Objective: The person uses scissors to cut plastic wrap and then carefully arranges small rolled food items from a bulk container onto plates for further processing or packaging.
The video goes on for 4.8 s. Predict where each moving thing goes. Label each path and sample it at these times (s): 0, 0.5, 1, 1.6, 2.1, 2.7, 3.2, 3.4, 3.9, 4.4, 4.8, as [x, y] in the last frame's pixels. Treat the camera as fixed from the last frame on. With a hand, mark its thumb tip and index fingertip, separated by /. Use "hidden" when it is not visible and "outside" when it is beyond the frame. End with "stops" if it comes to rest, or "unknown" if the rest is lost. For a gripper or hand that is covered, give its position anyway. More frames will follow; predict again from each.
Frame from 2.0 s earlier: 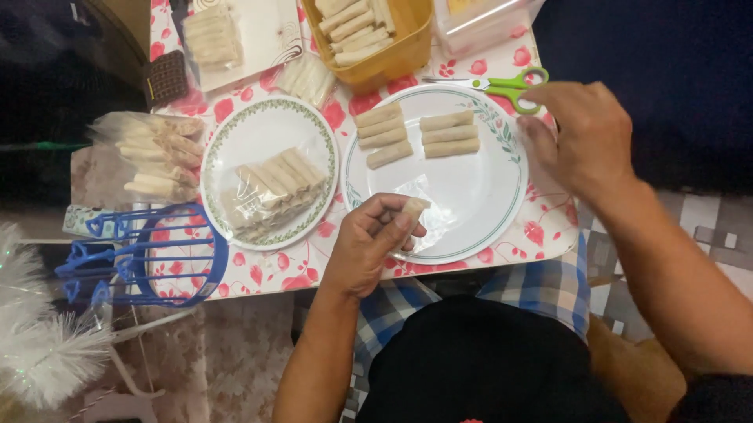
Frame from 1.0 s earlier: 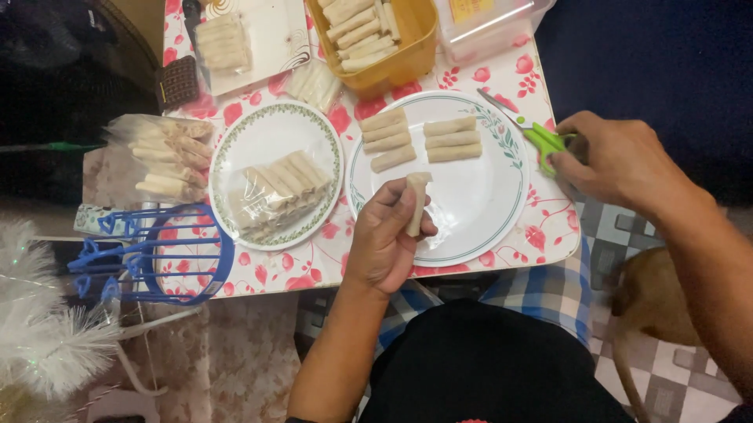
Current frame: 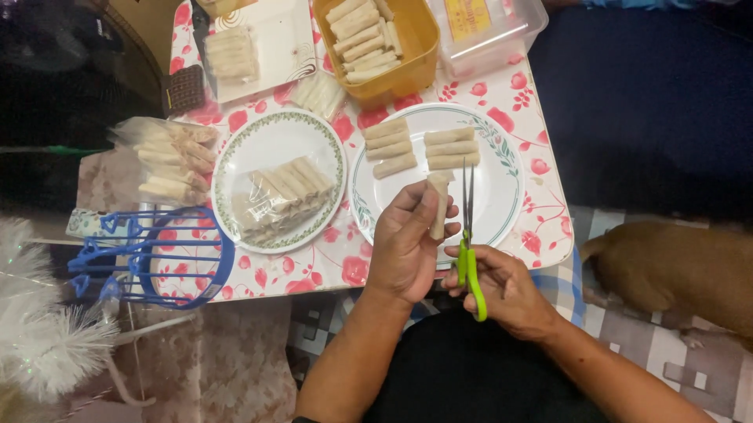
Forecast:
green-handled scissors: [466, 244] [461, 244] [459, 245] [459, 246] [473, 252] [467, 257] [466, 258] [466, 258] [474, 256] [545, 133] [493, 100]
spring roll with flared end: [438, 206] [443, 211] [444, 209] [448, 208] [432, 213] [432, 214] [432, 214] [432, 214] [427, 216] [408, 209] [405, 208]
left hand: [426, 195]/[434, 190] [436, 197]/[442, 192] [435, 195]/[442, 195] [440, 197]/[443, 200] [430, 199]/[436, 200] [433, 204]/[438, 203] [434, 205]/[439, 204] [433, 205]/[438, 204] [427, 208]/[430, 209] [412, 204]/[417, 202] [407, 204]/[412, 202]
right hand: [459, 302]/[449, 249] [458, 298]/[446, 251] [453, 296]/[443, 250] [447, 294]/[442, 254] [485, 308]/[459, 264] [481, 311]/[458, 272] [477, 310]/[458, 271] [475, 311]/[456, 272] [476, 308]/[461, 266] [563, 170]/[570, 143] [532, 113]/[527, 107]

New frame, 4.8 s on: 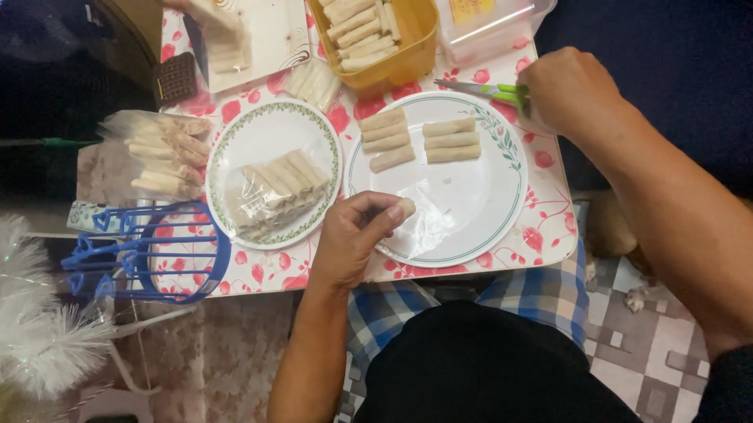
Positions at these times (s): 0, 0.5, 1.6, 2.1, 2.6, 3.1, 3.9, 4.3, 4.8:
spring roll with flared end: [400, 211] [395, 198] [390, 174] [389, 169] stops
left hand: [402, 208]/[407, 205] [400, 195]/[400, 189] [376, 188]/[366, 165] [373, 181]/[360, 162] [375, 177]/[360, 157] [373, 176]/[360, 157] [374, 172]/[359, 156] [373, 178]/[358, 159] [370, 185]/[352, 170]
right hand: [538, 106]/[533, 98] [462, 185]/[453, 159] [432, 191]/[424, 176] [422, 189]/[416, 173] [421, 183]/[415, 166] [419, 185]/[411, 163] [420, 183]/[412, 161] [424, 191]/[415, 166] [475, 180]/[478, 152]

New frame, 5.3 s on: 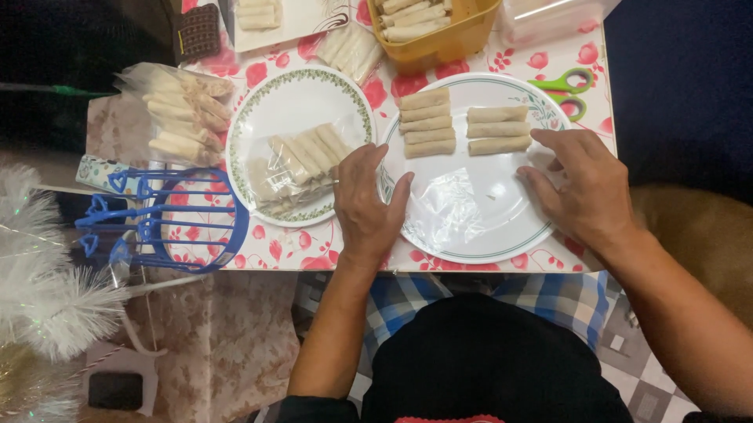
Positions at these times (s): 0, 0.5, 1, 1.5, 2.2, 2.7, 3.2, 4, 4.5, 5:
left hand: [406, 172]/[383, 149] [409, 176]/[387, 154] [405, 188]/[382, 164] [397, 199]/[374, 179] [400, 206]/[383, 192] [399, 206]/[384, 196] [399, 205]/[384, 195] [397, 213]/[384, 198] [396, 209]/[382, 194] [394, 201]/[380, 189]
right hand: [527, 171]/[535, 135] [526, 163]/[538, 128] [511, 138]/[520, 116] [504, 143]/[517, 110] [487, 150]/[484, 139] [455, 146]/[455, 138] [452, 151]/[458, 134] [482, 94]/[500, 51] outside outside

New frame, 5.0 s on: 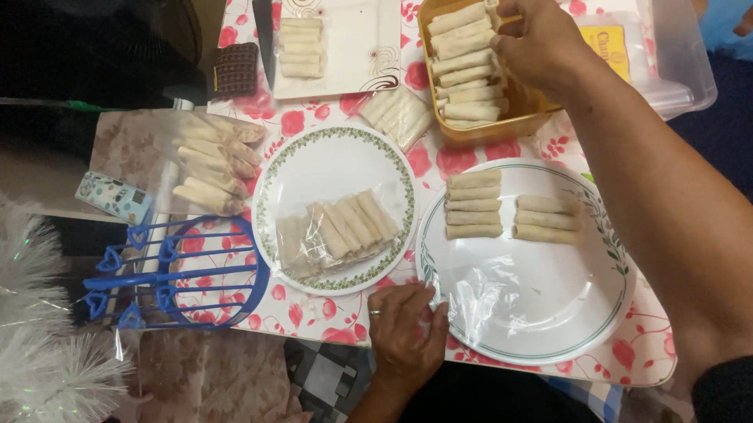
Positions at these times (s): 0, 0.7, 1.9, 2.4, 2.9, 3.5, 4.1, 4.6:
slim pale spring roll: hidden hidden [549, 264] [542, 257] [543, 252] stops
left hand: [443, 301]/[431, 289] [440, 301]/[430, 291] [451, 310]/[442, 299] [453, 311]/[443, 300] [452, 311]/[441, 299] [522, 319]/[513, 287] [534, 296]/[528, 262] [532, 303]/[529, 267]
right hand: [496, 39]/[494, 19] [473, 44]/[477, 44] [589, 272]/[596, 247] [574, 266]/[591, 241] [566, 261]/[596, 235] [568, 259]/[601, 235] [573, 261]/[605, 236] [573, 265]/[604, 235]

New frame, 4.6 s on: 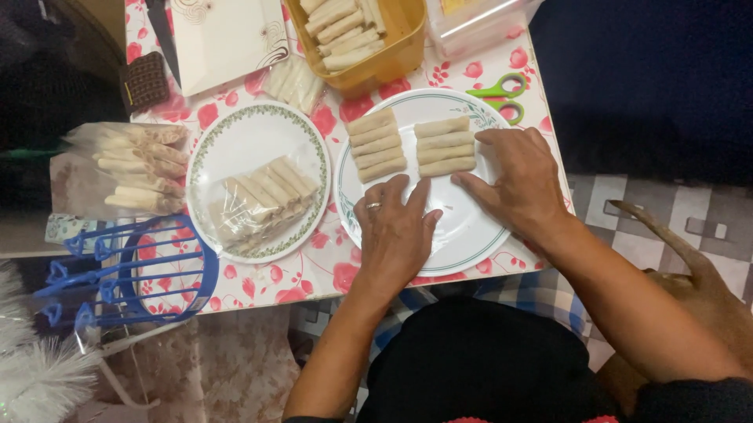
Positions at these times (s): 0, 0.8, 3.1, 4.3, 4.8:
plump pale spring roll: hidden hidden [397, 24] [449, 178] [449, 180]
left hand: [434, 213]/[424, 181] [382, 239]/[374, 231] [371, 229]/[362, 224] [437, 216]/[423, 192] [439, 212]/[422, 187]
right hand: [461, 169]/[477, 133] outside [424, 62]/[444, 43] [466, 177]/[476, 148] [474, 179]/[476, 170]

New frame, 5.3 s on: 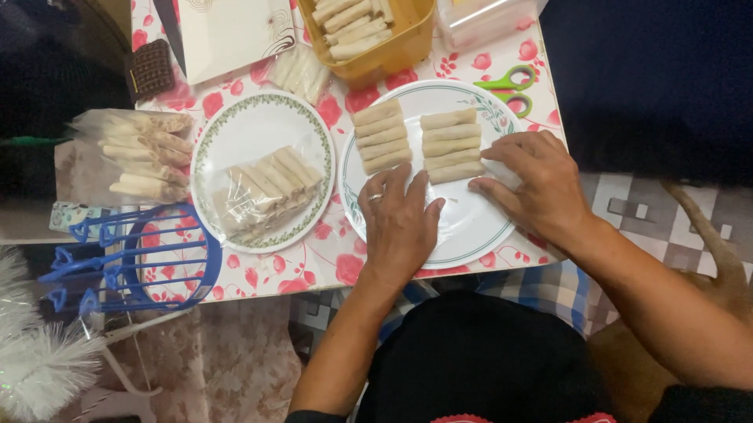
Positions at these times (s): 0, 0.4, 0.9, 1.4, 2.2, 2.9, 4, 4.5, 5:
plump pale spring roll: [455, 172] [455, 172] [455, 172] [455, 172] [455, 172] [458, 173] [469, 181] stops
left hand: [437, 201]/[424, 175] [437, 202]/[424, 175] [436, 202]/[423, 175] [436, 201]/[422, 171] [438, 207]/[423, 178] [443, 196]/[440, 172] [461, 188]/[463, 178] [465, 192]/[465, 177] [464, 194]/[460, 181]
right hand: [483, 172]/[485, 154] [497, 174]/[501, 144] [496, 174]/[500, 144] [495, 176]/[498, 147] [491, 178]/[487, 166] [492, 177]/[488, 162] [508, 189]/[511, 163] [498, 191]/[496, 173] [488, 194]/[496, 175]

